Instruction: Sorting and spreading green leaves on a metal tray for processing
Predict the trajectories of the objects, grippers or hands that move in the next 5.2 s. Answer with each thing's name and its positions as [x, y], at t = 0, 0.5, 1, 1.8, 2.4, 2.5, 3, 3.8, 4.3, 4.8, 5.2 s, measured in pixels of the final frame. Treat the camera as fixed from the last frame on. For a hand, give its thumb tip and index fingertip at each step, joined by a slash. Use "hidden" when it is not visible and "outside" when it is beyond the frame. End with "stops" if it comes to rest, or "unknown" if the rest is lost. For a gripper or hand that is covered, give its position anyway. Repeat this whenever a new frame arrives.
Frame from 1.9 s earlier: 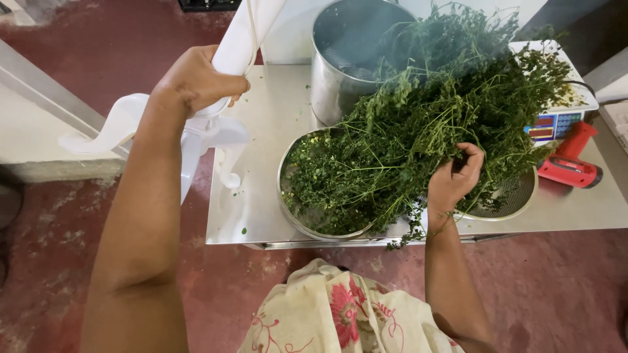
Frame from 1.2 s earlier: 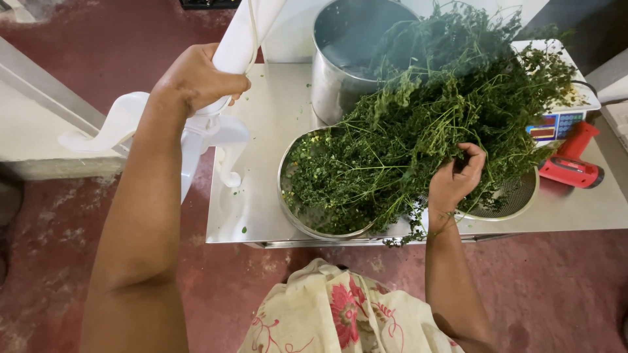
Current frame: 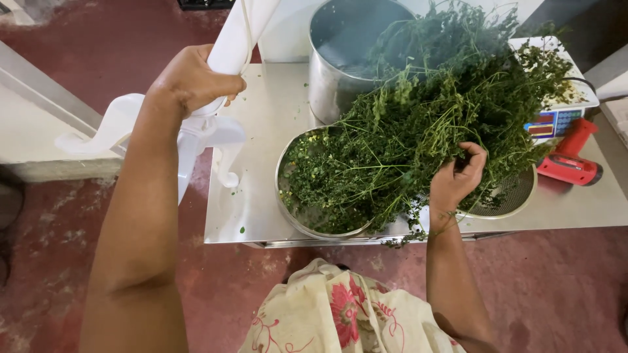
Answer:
white and blue pedestal fan: [229, 53] [228, 54] [227, 55] [224, 51] [220, 51] [218, 50] [214, 47] [214, 46] [226, 48] [228, 46] [231, 44]
bunch of leafy green branches: [450, 108] [450, 109] [447, 108] [439, 116] [437, 109] [441, 105] [477, 97] [480, 103] [480, 117] [469, 112] [470, 106]
left hand: [233, 89]/[227, 83] [235, 90]/[228, 84] [234, 88]/[226, 84] [230, 87]/[225, 82] [225, 86]/[219, 81] [223, 88]/[216, 82] [221, 83]/[219, 78] [222, 86]/[216, 84] [233, 86]/[225, 84] [234, 84]/[231, 69] [238, 83]/[233, 68]
right hand: [456, 162]/[461, 146] [456, 163]/[460, 148] [454, 162]/[456, 148] [344, 197]/[341, 184] [381, 156]/[376, 130] [394, 142]/[385, 126] [451, 104]/[463, 89] [419, 153]/[424, 129] [448, 183]/[453, 178] [436, 171]/[450, 176] [424, 170]/[437, 175]

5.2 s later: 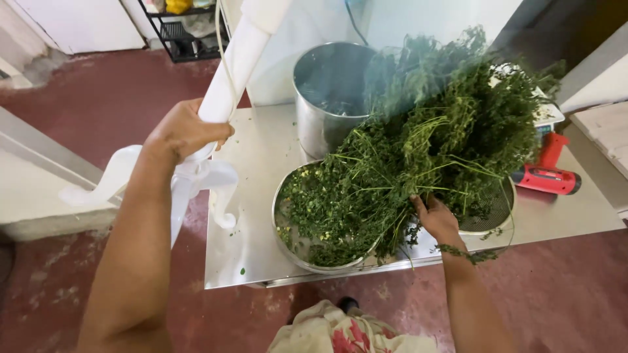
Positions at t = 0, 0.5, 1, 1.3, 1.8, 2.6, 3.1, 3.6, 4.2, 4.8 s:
white and blue pedestal fan: [220, 103] [229, 104] [232, 105] [237, 103] [242, 105] [243, 103] [236, 100] stops
bunch of leafy green branches: [444, 135] [438, 144] [438, 143] [432, 145] [432, 143] [435, 141] [446, 136] [449, 138] [451, 142] [440, 143]
left hand: [227, 136]/[222, 123] [231, 138]/[227, 135] [238, 137]/[234, 126] [241, 136]/[237, 126] [245, 138]/[241, 128] [242, 139]/[242, 128] [237, 138]/[234, 129] [234, 141]/[231, 130] [234, 139]/[231, 132] [238, 137]/[231, 136]
right hand: [411, 197]/[425, 200] [412, 200]/[419, 204] [438, 200]/[422, 197] [431, 197]/[417, 204] [412, 198]/[421, 210] [412, 199]/[428, 199] [379, 182]/[377, 147] [396, 189]/[397, 187] [415, 194]/[427, 171] [396, 202]/[403, 184]

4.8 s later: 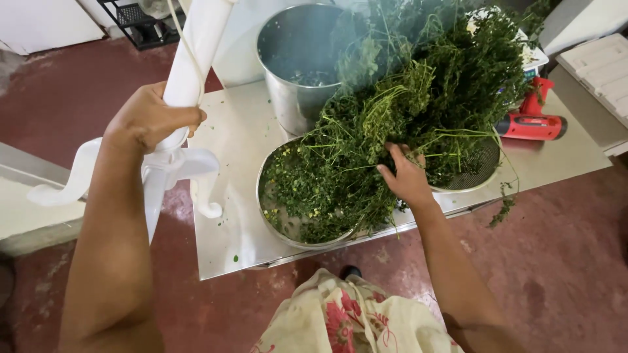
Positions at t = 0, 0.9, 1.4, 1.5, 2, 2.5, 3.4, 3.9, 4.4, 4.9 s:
white and blue pedestal fan: [186, 82] [191, 79] [193, 79] [194, 79] [195, 80] [200, 79] [176, 68] [175, 65] [168, 78] [160, 68]
bunch of leafy green branches: [420, 100] [421, 97] [422, 95] [423, 95] [423, 95] [408, 104] stops
left hand: [199, 120]/[191, 120] [198, 123]/[198, 111] [199, 122]/[199, 111] [201, 121]/[199, 111] [205, 121]/[201, 108] [212, 113]/[203, 98] [204, 102]/[198, 90] [196, 100]/[200, 90] [152, 172]/[131, 148] [311, 212]/[308, 192]
right hand: [381, 168]/[387, 148] [379, 162]/[387, 145] [380, 163]/[387, 148] [380, 163]/[387, 147] [379, 165]/[388, 148] [333, 201]/[334, 183] [185, 136]/[189, 95] [134, 88]/[154, 76] [134, 92]/[155, 87] [124, 103]/[152, 82]

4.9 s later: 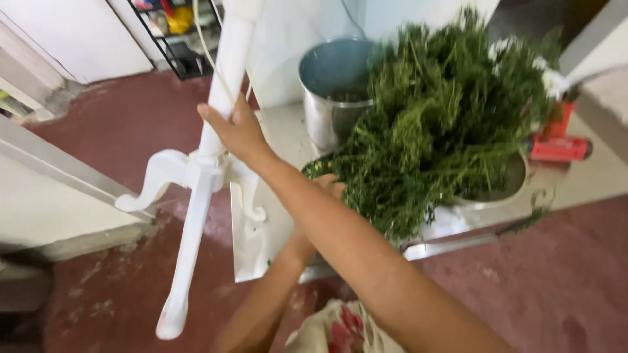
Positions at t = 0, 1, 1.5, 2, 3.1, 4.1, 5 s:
white and blue pedestal fan: [228, 83] [250, 70] [241, 76] [237, 77] [233, 100] [228, 103] [223, 77]
left hand: [343, 215]/[340, 196] [382, 160]/[399, 126] [386, 164]/[386, 129] [393, 164]/[397, 149] [336, 170]/[331, 166] [317, 212]/[318, 208] [241, 103]/[218, 94]
right hand: [199, 109]/[218, 95] [213, 101]/[235, 98] [207, 107]/[230, 101] [205, 110]/[228, 104] [213, 104]/[231, 99] [205, 114]/[220, 106] [184, 126]/[198, 91]

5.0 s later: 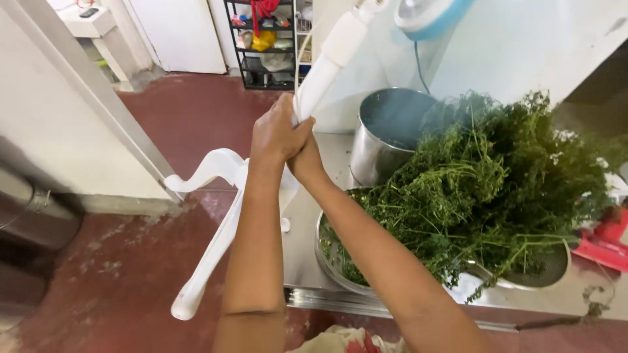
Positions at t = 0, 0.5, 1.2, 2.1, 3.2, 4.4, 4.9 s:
white and blue pedestal fan: [308, 98] [299, 100] [292, 107] [298, 108] [277, 106] [266, 103] [268, 100]
left hand: [314, 124]/[296, 110] [306, 119]/[290, 109] [301, 122]/[281, 112] [298, 120]/[284, 114] [282, 118]/[270, 114] [274, 120]/[261, 106] [274, 118]/[262, 110]
right hand: [264, 130]/[284, 104] [305, 194]/[314, 161] [358, 260]/[362, 224] [392, 246]/[390, 233] [386, 281]/[397, 288] [399, 276]/[427, 278] [494, 257]/[514, 239]

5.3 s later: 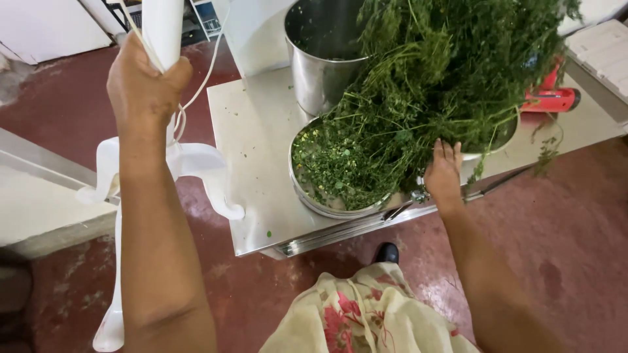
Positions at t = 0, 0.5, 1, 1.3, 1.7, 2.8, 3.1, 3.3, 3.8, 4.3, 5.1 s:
white and blue pedestal fan: [162, 39] [173, 40] [173, 40] [161, 38] [141, 37] [94, 67] [105, 60] [112, 60] [98, 62] [108, 61] [120, 65]
bunch of leafy green branches: [442, 78] [438, 85] [441, 81] [439, 73] [443, 74] [446, 69] [447, 65] [447, 67] [449, 73] stops
left hand: [182, 62]/[160, 56] [190, 58]/[167, 59] [193, 68]/[169, 60] [189, 78]/[164, 56] [177, 79]/[141, 68] [137, 102]/[123, 83] [147, 97]/[107, 73] [152, 99]/[110, 77] [123, 111]/[101, 78] [135, 101]/[109, 76] [157, 97]/[126, 80]
right hand: [433, 164]/[438, 139] [423, 171]/[437, 139] [418, 149]/[429, 146] [418, 149]/[425, 140] [421, 150]/[424, 142] [422, 148]/[427, 148] [426, 148]/[430, 144] [425, 149]/[434, 147] stops

